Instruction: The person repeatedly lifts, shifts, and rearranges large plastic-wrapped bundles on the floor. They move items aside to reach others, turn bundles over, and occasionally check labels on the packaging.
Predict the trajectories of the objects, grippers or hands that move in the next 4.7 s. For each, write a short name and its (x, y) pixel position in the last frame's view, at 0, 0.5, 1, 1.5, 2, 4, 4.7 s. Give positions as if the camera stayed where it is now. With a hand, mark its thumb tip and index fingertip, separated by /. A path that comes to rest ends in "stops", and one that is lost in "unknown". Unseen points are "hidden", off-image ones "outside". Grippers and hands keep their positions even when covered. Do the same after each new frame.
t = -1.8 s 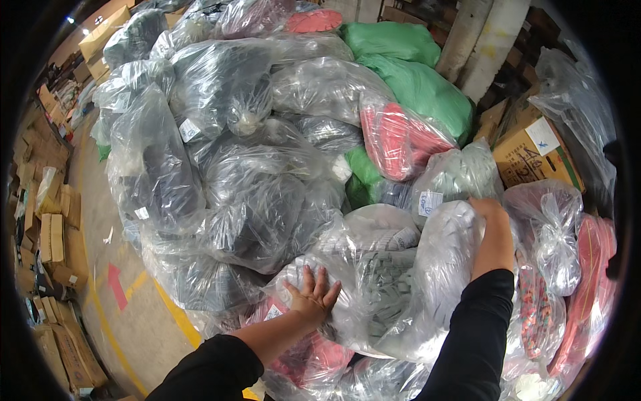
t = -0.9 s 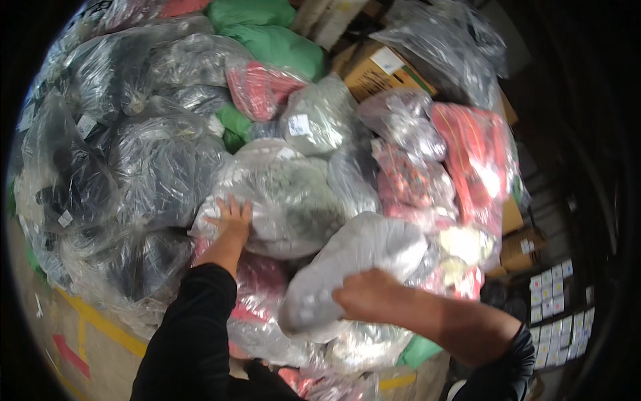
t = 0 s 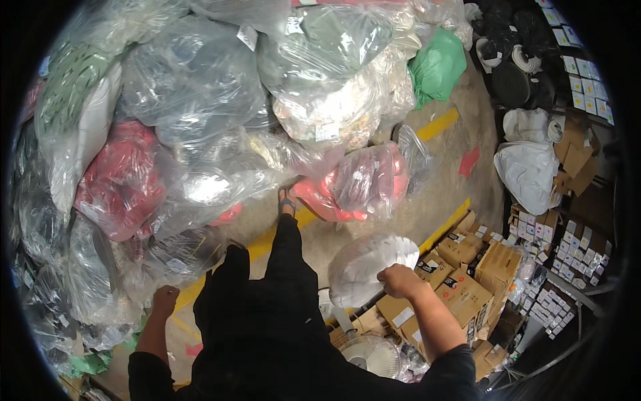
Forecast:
clear bag of white soles: (369, 269) (385, 203) (383, 159) stops
clear bag of gray-green soles: (68, 90) (68, 90) (68, 90) (68, 90) (79, 83) (366, 228) (399, 196)
left hand: (177, 291)/(175, 293) (238, 246)/(232, 238) (170, 279)/(156, 271) (97, 170)/(68, 151) (102, 176)/(69, 156) unknown
right hand: (389, 286)/(383, 285) (438, 215)/(438, 210) (278, 131)/(274, 122) (143, 39)/(132, 9) (144, 28)/(146, 20) (430, 230)/(430, 237) (442, 208)/(442, 207)

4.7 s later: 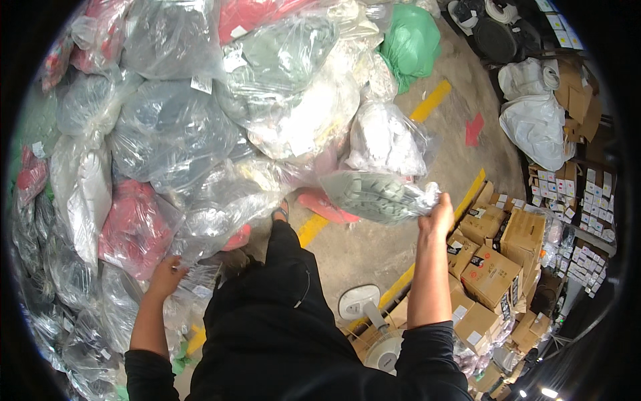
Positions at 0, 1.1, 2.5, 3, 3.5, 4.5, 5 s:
clear bag of gray-green soles: (376, 196) (418, 138) stops
large clear bag of white soles: (82, 190) (82, 190) (105, 190) (71, 227) (97, 241) (108, 278) (231, 327)
left hand: (186, 271)/(178, 258) (170, 310)/(165, 302) (96, 271)/(83, 283) (91, 269)/(79, 280) (91, 270)/(79, 279) (189, 318)/(197, 312) (209, 302)/(230, 281)
right hand: (438, 194)/(436, 193) (274, 236)/(281, 234) (64, 179)/(69, 159) (70, 237)/(67, 232) (118, 262)/(89, 240) (147, 274)/(136, 258) (273, 359)/(267, 346)

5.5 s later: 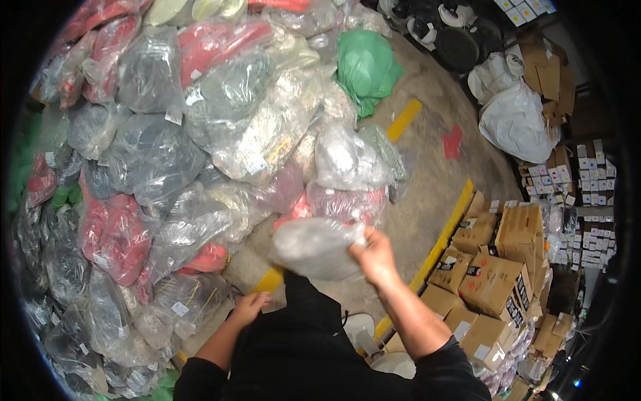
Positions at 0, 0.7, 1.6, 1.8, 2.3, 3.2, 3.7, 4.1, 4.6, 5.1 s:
large clear bag of white soles: (316, 249) (375, 145) (368, 143) (368, 143) (368, 143) (368, 143) (368, 143) hidden hidden hidden
labeled clear bag of red soles: (115, 238) (115, 238) (115, 238) (115, 238) (138, 232) (157, 296) (241, 291) (370, 161) (353, 155) (338, 149)
left hand: (257, 295)/(264, 292) (212, 372)/(211, 371) (157, 355)/(148, 358) (123, 326)/(103, 329) (125, 320)/(101, 321) (127, 315)/(116, 318) (198, 333)/(206, 331) (227, 337)/(230, 338) (244, 396)/(250, 398) (212, 379)/(210, 381)
right hand: (351, 246)/(348, 234) (368, 172)/(376, 165) (253, 213)/(258, 210) (174, 222)/(178, 210) (87, 225)/(92, 206) (157, 352)/(147, 344) (252, 322)/(243, 315) (375, 160)/(367, 140) (281, 246)/(280, 239) (254, 262)/(258, 259)

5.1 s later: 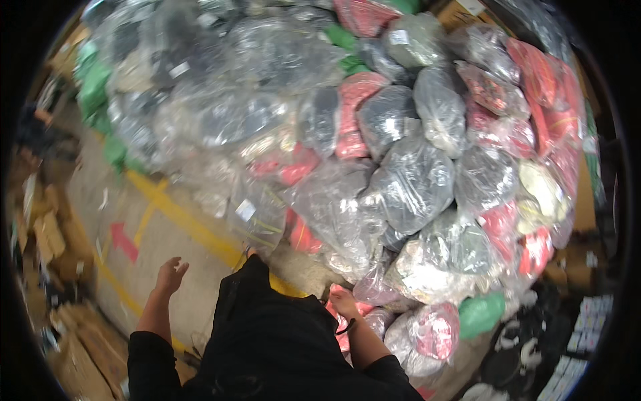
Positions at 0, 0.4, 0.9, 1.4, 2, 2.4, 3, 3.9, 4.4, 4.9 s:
clear bag of blue-gray soles: (441, 108) (441, 108) (456, 105) (456, 108) (456, 108) (456, 108) (456, 108) (446, 103) (410, 135) (372, 156)
labeled clear bag of navy soles: (388, 118) (388, 118) (388, 118) (388, 118) (397, 124) (400, 139) (392, 129) (402, 118) stops
left hand: (186, 266)/(178, 258) (240, 112)/(225, 84) (234, 125)/(226, 97) (226, 125)/(219, 96) (238, 104)/(223, 93) (234, 107)/(224, 91) (229, 110)/(217, 97) (239, 107)/(221, 99) (238, 101)/(222, 89) (250, 96)/(234, 90)
right hand: (332, 298)/(333, 298) (351, 221)/(360, 214) (452, 129)/(457, 135) (425, 151)/(440, 141) (402, 92)/(409, 93) (403, 97)/(410, 104) (397, 98)/(404, 101) (441, 132)/(453, 132) (393, 178)/(394, 173) (347, 207)/(351, 199)

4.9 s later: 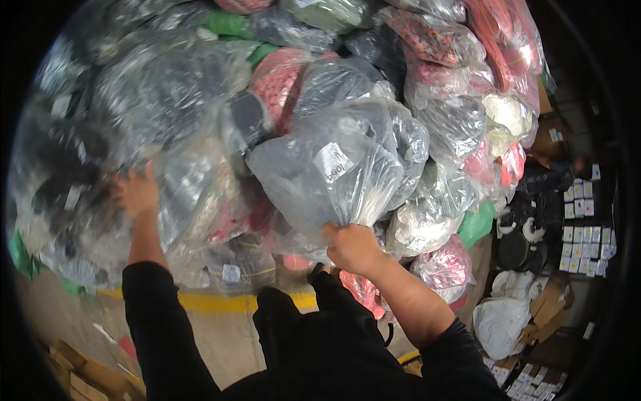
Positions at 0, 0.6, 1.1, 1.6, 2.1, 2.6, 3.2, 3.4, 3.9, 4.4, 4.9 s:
clear bag of blue-gray soles: (330, 170) (293, 275) (267, 232) hidden hidden hidden hidden hidden hidden hidden hidden
clear bag of dark gray soles: (409, 145) (409, 145) (409, 145) (409, 145) (409, 145) (378, 150) (393, 161) (407, 182) (423, 289) (386, 332) (351, 313)
left hand: (148, 167)/(127, 169) (224, 291)/(247, 280) unknown
right hand: (336, 246)/(334, 234) (348, 334)/(340, 318) outside (305, 311)/(309, 267) (397, 243)/(402, 230) (385, 103)/(390, 109) (417, 154)/(427, 162) (430, 214)/(441, 213) (420, 349)/(432, 349) (380, 361)/(383, 365) (358, 325)/(355, 329)

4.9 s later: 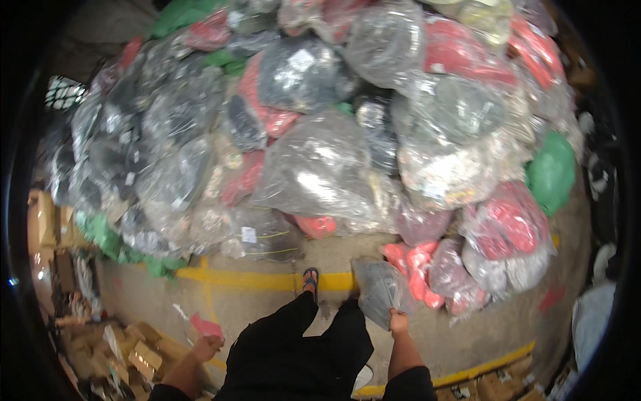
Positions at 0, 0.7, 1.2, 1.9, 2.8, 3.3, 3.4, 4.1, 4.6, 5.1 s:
clear bag of dark gray soles: (382, 291) (382, 276) stops
clear bag of multicolored patterned soles: (311, 15) (311, 15) (311, 15) (311, 15) (304, 3) (277, 19) (258, 30) (246, 197) hidden hidden
left hand: (222, 338)/(221, 344) (182, 257)/(179, 251) (220, 144)/(208, 118) outside outside (276, 31)/(259, 22) (256, 52)/(240, 39) (261, 245)/(274, 237) (232, 178)/(241, 159) (207, 260)/(211, 261)
right hand: (390, 308)/(390, 313) (399, 263)/(404, 261) (319, 12)/outside outside outside outside outside (298, 172)/(290, 175) (259, 101)/(264, 100) (391, 240)/(401, 246)

